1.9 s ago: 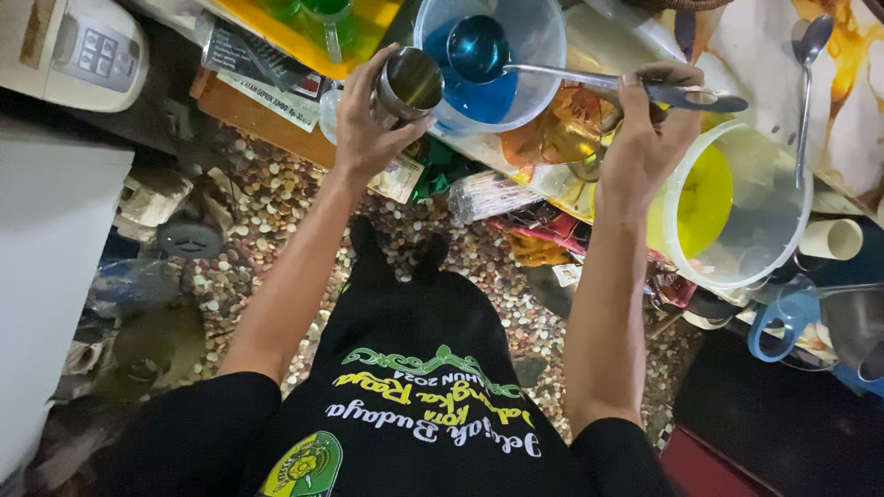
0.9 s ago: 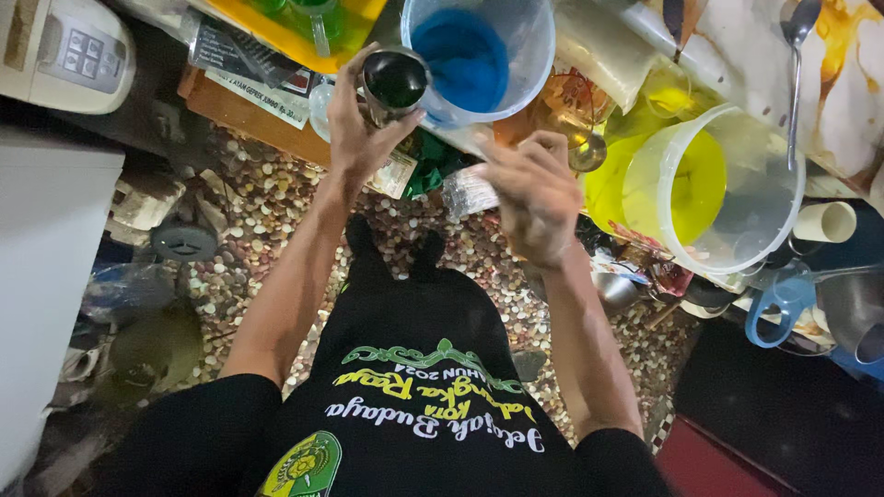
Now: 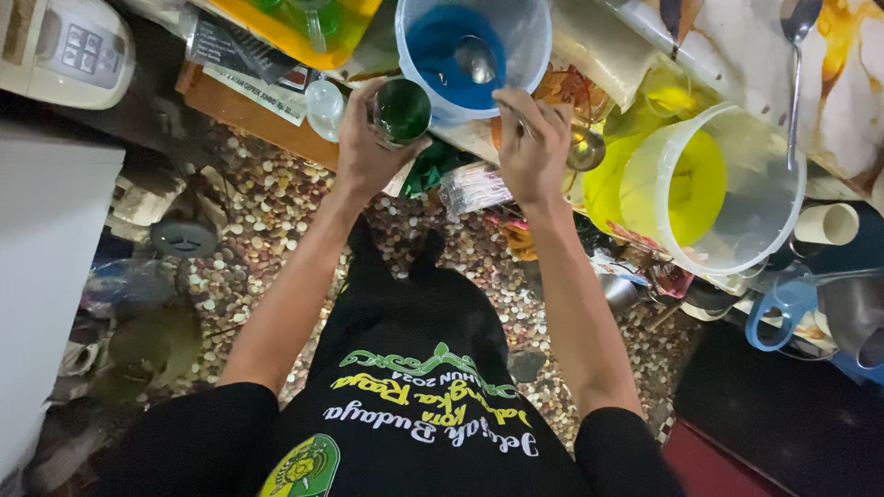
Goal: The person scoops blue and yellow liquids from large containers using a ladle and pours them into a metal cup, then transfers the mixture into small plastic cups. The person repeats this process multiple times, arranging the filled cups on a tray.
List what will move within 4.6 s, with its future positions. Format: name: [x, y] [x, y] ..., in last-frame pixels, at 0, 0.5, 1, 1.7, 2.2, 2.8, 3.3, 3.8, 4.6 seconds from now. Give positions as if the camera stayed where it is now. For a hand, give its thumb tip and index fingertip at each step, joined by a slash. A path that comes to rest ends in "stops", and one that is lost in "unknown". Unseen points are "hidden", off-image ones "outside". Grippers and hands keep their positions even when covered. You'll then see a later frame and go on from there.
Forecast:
steel ladle: [503, 97] [485, 87] [521, 92] [501, 86] [461, 154] [680, 231] [748, 258] [730, 237] [797, 238]
metal cup: [401, 112] [392, 108] [385, 90] [382, 90] [387, 93] [549, 191] [633, 220] [643, 201] [648, 183]
left hand: [430, 141]/[386, 81] [417, 141]/[374, 78] [415, 123]/[370, 57] [408, 117]/[359, 55] [420, 121]/[370, 70] [560, 221]/[552, 159] [634, 248]/[648, 190] [642, 228]/[658, 174] [645, 211]/[656, 156]
right hand: [503, 104]/[496, 96] [500, 84]/[498, 75] [559, 96]/[570, 91] [540, 86]/[547, 90] [483, 186]/[485, 193] [727, 264]/[746, 271] [751, 275]/[766, 276] [749, 241]/[763, 244] [845, 256]/[869, 268]

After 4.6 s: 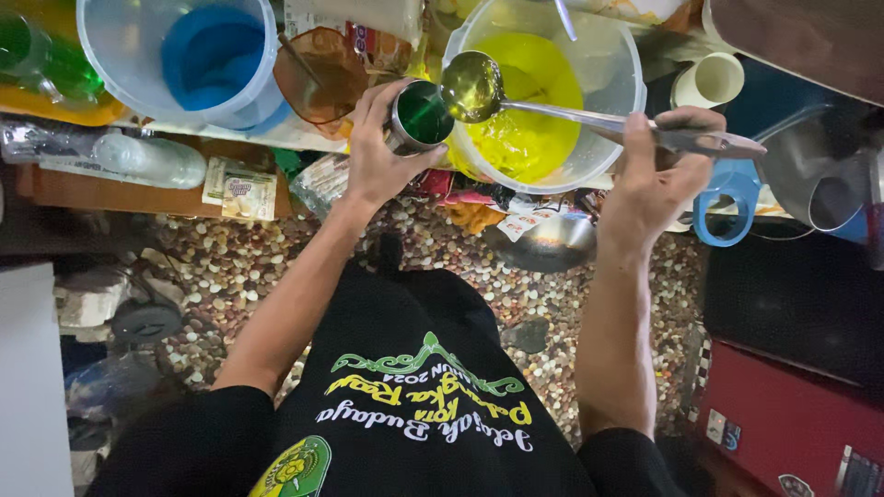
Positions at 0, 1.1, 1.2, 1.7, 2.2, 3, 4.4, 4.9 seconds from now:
steel ladle: [580, 117] [547, 159] [542, 160] [587, 145] [529, 137] [524, 174] [484, 94] [484, 94]
metal cup: [420, 117] [420, 133] [421, 131] [418, 123] [413, 122] [413, 141] outside outside
left hand: [438, 149]/[407, 85] [443, 161]/[409, 100] [442, 162]/[408, 100] [439, 152]/[407, 94] [436, 144]/[400, 86] [437, 166]/[400, 111] outside outside
right hand: [637, 118]/[666, 122] [562, 171]/[572, 173] [564, 167]/[574, 165] [637, 152]/[662, 154] [557, 149]/[583, 150] [527, 188]/[564, 175] outside outside

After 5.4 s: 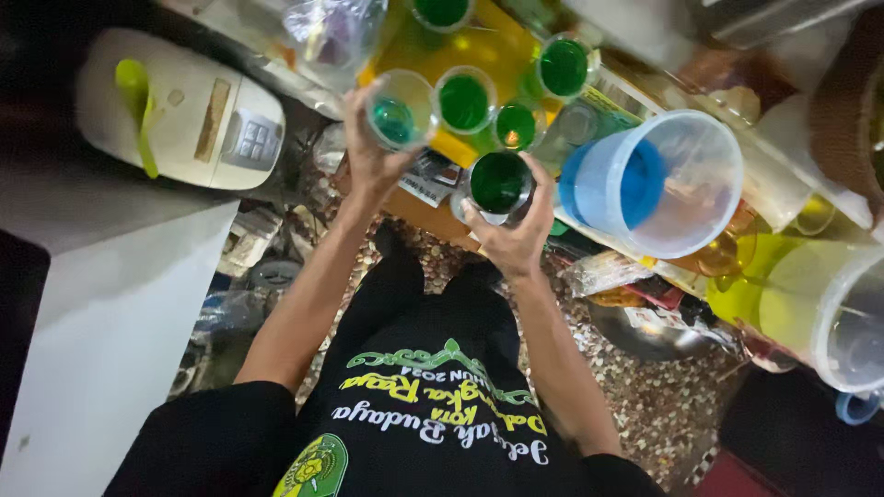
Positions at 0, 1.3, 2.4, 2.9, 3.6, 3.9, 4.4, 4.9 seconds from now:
metal cup: [499, 186] [506, 171] [511, 90] [511, 83] [564, 170] [557, 179] stops
clear plastic cup: [398, 113] [446, 186] [398, 90] [409, 71] [408, 60] stops
left hand: [441, 129]/[380, 73] [464, 215]/[437, 158] [431, 114]/[382, 47] [435, 90]/[387, 20] [440, 71]/[384, 13] [435, 83]/[378, 17] [454, 137]/[410, 100] [475, 125]/[445, 74]
right hand: [468, 204]/[524, 158] [490, 192]/[487, 163] [505, 135]/[500, 64] [518, 103]/[478, 72] [531, 175]/[593, 152] [524, 171]/[592, 161] [524, 184]/[597, 172] [497, 173]/[530, 157]

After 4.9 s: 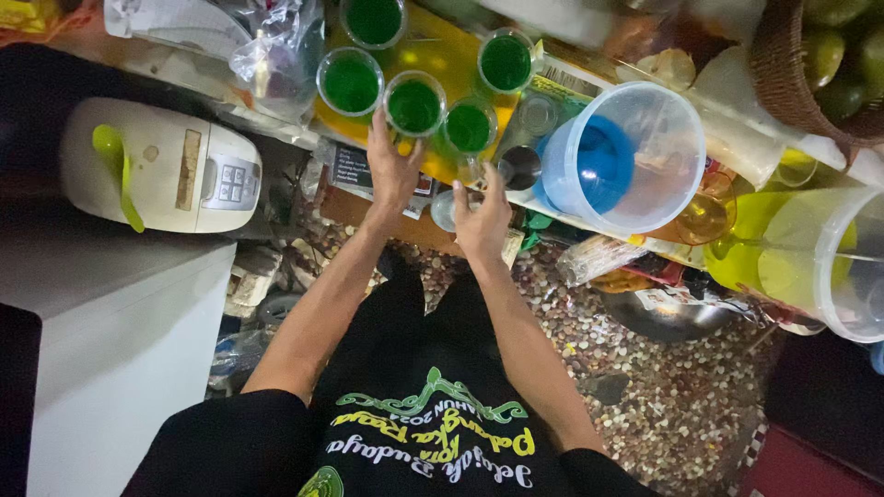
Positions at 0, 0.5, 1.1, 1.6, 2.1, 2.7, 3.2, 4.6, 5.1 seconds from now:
clear plastic cup: [413, 105] [440, 65] [444, 45] stops
stack of clear plastic cups: [446, 210] [446, 210] [446, 210] [446, 210] [457, 214] [469, 214] [475, 217] [460, 218] [463, 213]
left hand: [426, 134]/[386, 91] [454, 92]/[414, 35] [447, 90]/[412, 38] [434, 192]/[414, 163] [457, 241]/[444, 202] [481, 229]/[457, 187] [493, 226]/[479, 185] [484, 224]/[470, 189] [485, 220]/[473, 185]
right hand: [454, 178]/[484, 156] [466, 162]/[482, 162] [471, 159]/[488, 152] [463, 229]/[472, 212] [457, 234]/[473, 187] [466, 233]/[496, 197] [470, 230]/[488, 193] [462, 234]/[472, 196] [461, 236]/[476, 200]

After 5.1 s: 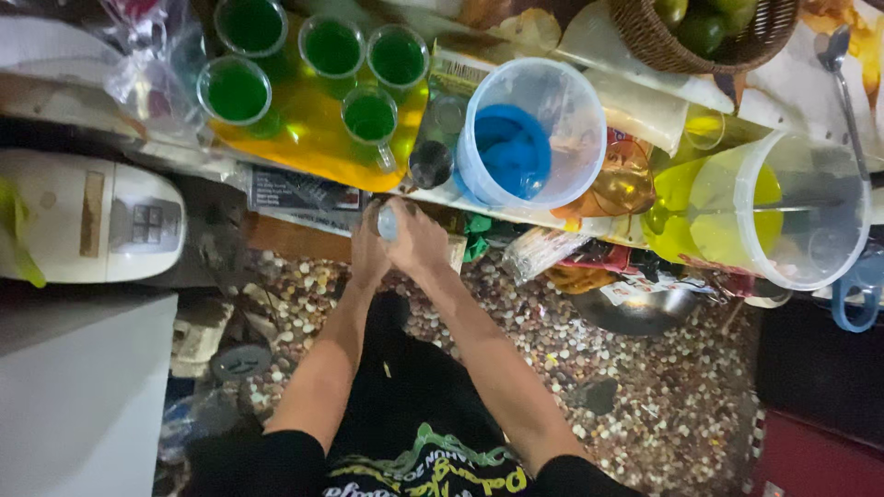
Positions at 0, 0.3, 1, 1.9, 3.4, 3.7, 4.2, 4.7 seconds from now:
glass mug with handle: [369, 117] [369, 117] [369, 117] [355, 119] [345, 107] [334, 100] [354, 102] [363, 118]
clear plastic cup: hidden [400, 220] [340, 204] [273, 174] [295, 169] [297, 164] [301, 151] [311, 135]
left hand: [405, 221]/[385, 186] [411, 227]/[377, 187] [367, 224]/[304, 186] [298, 190]/[241, 141] [311, 193]/[256, 137] [315, 188]/[260, 130] [318, 174]/[262, 116] [329, 153]/[276, 100]
right hand: [380, 240]/[390, 201] [395, 235]/[417, 202] [382, 250]/[392, 221] [341, 145]/[332, 146] [339, 172]/[347, 167] [331, 172]/[340, 166] [358, 147]/[359, 149] [358, 144]/[355, 147]

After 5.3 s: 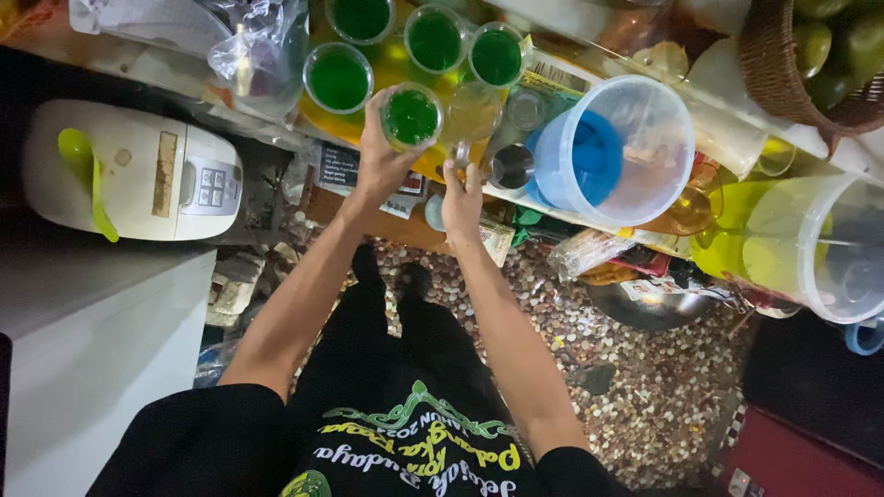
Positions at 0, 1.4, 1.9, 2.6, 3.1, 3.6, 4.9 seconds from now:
metal cup: [511, 167] [517, 183] [551, 230] [558, 237] [576, 250] [603, 267] [791, 256]
glass mug with handle: [472, 115] [484, 143] [526, 151] [529, 154] [533, 155] [533, 155] hidden
left hand: [436, 136]/[395, 81] [480, 186]/[477, 173] [519, 189]/[514, 180] [512, 200]/[509, 191] [553, 275]/[557, 228] [618, 299]/[615, 239] [812, 289]/[820, 237]
right hand: [446, 148]/[448, 145] [500, 203]/[519, 196] [535, 251]/[552, 251] [546, 258]/[560, 257] [568, 279]/[590, 271] [646, 293]/[659, 283] [871, 229]/[854, 224]

